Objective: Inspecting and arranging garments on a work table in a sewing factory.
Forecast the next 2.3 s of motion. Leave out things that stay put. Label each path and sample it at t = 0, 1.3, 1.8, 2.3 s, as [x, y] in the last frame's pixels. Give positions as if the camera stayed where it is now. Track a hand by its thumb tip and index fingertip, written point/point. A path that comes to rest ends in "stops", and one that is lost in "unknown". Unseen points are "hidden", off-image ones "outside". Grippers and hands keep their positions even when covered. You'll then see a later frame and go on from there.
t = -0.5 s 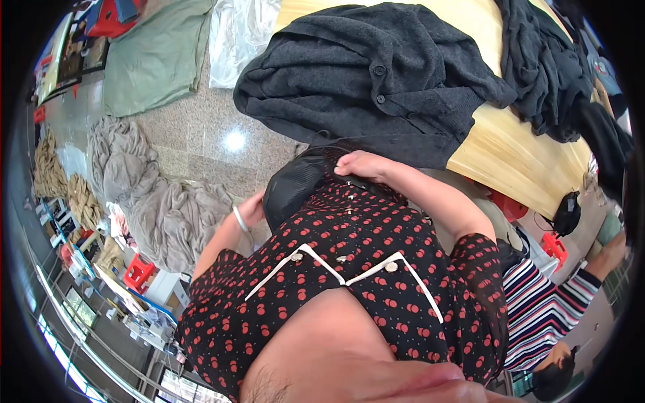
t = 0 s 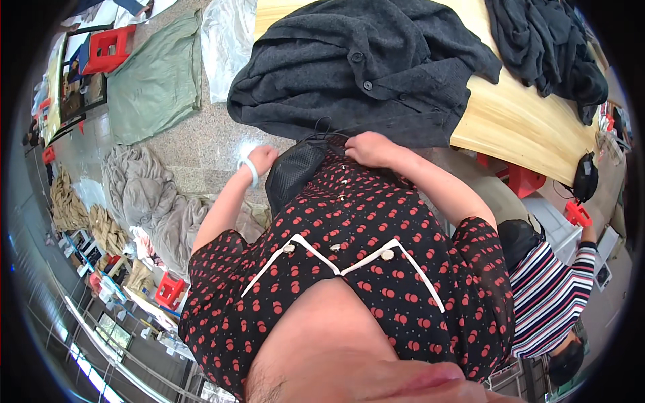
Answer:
dark grey buttoned cardigan: [358, 69] [367, 57] [361, 66] [339, 75]
left hand: [277, 151]/[274, 156] [420, 97]/[416, 90] [431, 89]/[422, 85] [418, 79]/[416, 83]
right hand: [350, 151]/[353, 149] [425, 118]/[423, 114] [438, 103]/[434, 96] [430, 93]/[431, 81]

